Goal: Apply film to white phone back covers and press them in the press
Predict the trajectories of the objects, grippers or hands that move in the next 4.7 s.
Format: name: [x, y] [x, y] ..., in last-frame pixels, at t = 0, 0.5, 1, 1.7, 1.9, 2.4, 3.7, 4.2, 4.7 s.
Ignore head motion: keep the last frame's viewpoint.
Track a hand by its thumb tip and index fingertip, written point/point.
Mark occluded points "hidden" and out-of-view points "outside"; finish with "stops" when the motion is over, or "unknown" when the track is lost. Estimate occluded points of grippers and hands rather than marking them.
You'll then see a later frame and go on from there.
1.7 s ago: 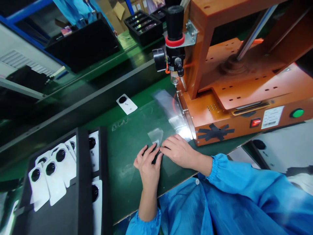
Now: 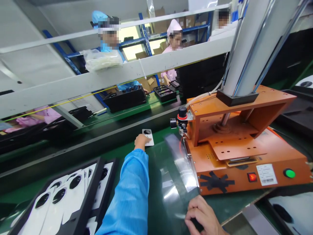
white phone back cover: [148, 137] [157, 204] [166, 213] [165, 209] [165, 209] [165, 209] [166, 210] [164, 208] [217, 216]
small black scraper: [197, 225] [191, 216] [174, 183] hidden hidden hidden hidden hidden hidden
left hand: [150, 132]/[146, 131] [148, 206]/[148, 195] outside/[166, 225] outside/[169, 220] outside/[169, 220] outside/[169, 219] outside/[169, 221] outside/[168, 222] [182, 192]/[186, 182]
right hand: [191, 219]/[189, 221] [182, 212]/[181, 215] [167, 180]/[167, 184] [162, 190]/[162, 194] [162, 190]/[163, 194] [163, 189]/[163, 193] [164, 189]/[164, 193] [171, 216]/[162, 199] outside

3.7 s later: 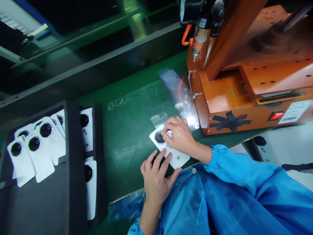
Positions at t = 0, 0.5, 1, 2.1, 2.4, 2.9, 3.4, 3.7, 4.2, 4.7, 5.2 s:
white phone back cover: [169, 148] [167, 148] [227, 156] [300, 115] [304, 114] [261, 88] [259, 88] [257, 94] stops
white phone back cover: [276, 95] [276, 95] [276, 95] outside [292, 116] [248, 168] [244, 158] [229, 147] [272, 203] [289, 196] [281, 193]
left hand: [177, 167]/[171, 155] [177, 169]/[171, 156] [200, 137]/[203, 125] [308, 65]/outside outside [239, 173]/[252, 177] [237, 162]/[236, 164] [226, 153]/[224, 153] [256, 192]/[272, 191] [242, 187]/[246, 182] [239, 187]/[241, 181]
right hand: [165, 131]/[165, 135] [176, 154]/[166, 141] [280, 189]/[252, 178] outside outside [289, 90]/[273, 83] [284, 113]/[285, 96] outside [286, 163]/[259, 169] [301, 198]/[296, 192] [280, 197]/[299, 190]

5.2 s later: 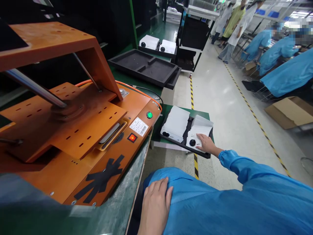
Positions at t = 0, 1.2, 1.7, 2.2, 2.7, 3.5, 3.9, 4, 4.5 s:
small stack of white phone covers: [201, 131] [215, 121] [213, 117] [210, 117] [210, 116] [209, 116] [209, 115] [208, 115] [208, 118]
left hand: [169, 188]/[168, 179] [193, 141]/[189, 130] [194, 137]/[191, 134] [194, 130]/[191, 128] [195, 128]/[192, 127] stops
right hand: [197, 146]/[196, 135] [195, 145]/[197, 130] [197, 148]/[198, 138] [198, 148]/[197, 141] [198, 142]/[197, 138] [197, 137]/[196, 132] [198, 136]/[197, 126] [198, 136]/[200, 124] [198, 138]/[201, 126]

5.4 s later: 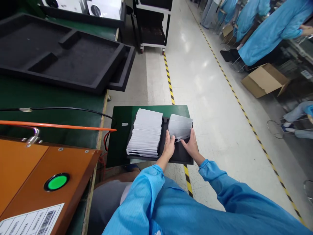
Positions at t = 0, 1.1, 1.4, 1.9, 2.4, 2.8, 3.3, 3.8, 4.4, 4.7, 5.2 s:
small stack of white phone covers: [180, 127] [180, 127] [176, 128] [167, 172] stops
left hand: [175, 135]/[170, 130] [174, 133]/[169, 128] [172, 134]/[168, 130] outside/[119, 234] unknown
right hand: [183, 139]/[193, 128] [183, 140]/[195, 130] [187, 142]/[196, 133] [126, 216]/[119, 221] outside unknown

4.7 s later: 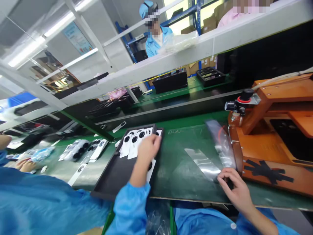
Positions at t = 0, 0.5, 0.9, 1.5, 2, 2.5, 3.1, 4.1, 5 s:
white phone back cover: [292, 139] [292, 139] [292, 139] [292, 139] [292, 139] [292, 139] [292, 139] [305, 153] [281, 229]
white phone back cover: [134, 146] [137, 136] [193, 186] [200, 189] [200, 188] [200, 189] [209, 189] outside [301, 154]
small black scraper: [228, 182] [231, 187] [212, 166] hidden hidden hidden hidden hidden hidden
left hand: [161, 140]/[159, 140] [142, 128]/[139, 126] [189, 179]/[186, 171] [203, 215]/[199, 191] [204, 214]/[198, 191] [203, 212]/[198, 191] [213, 207]/[215, 193] [306, 146]/[288, 136] [256, 211]/[259, 218]
right hand: [219, 179]/[220, 179] [222, 182]/[221, 182] [204, 164]/[205, 169] [198, 166]/[198, 169] [197, 169]/[197, 172] [197, 169]/[197, 171] [231, 205]/[222, 195] outside [298, 166]/[296, 151]

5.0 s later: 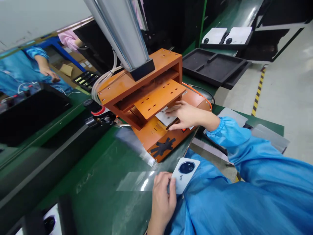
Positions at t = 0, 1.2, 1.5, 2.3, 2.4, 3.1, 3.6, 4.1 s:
white phone back cover: [184, 175] [208, 157] [257, 149] [250, 146] stops
small black scraper: hidden hidden hidden [193, 186] [193, 186] hidden hidden [121, 187]
left hand: [171, 180]/[175, 182] [196, 176]/[194, 165] [200, 186]/[201, 180] [198, 186]/[199, 182] [199, 186]/[200, 182] [199, 191]/[201, 185] [161, 204]/[155, 188] [125, 182]/[120, 177]
right hand: [169, 127]/[164, 117] [216, 157]/[214, 155] [262, 151]/[258, 151] [236, 163]/[234, 159] [235, 163]/[233, 159] [227, 150]/[227, 150] [203, 162]/[211, 159] [125, 175]/[124, 176]

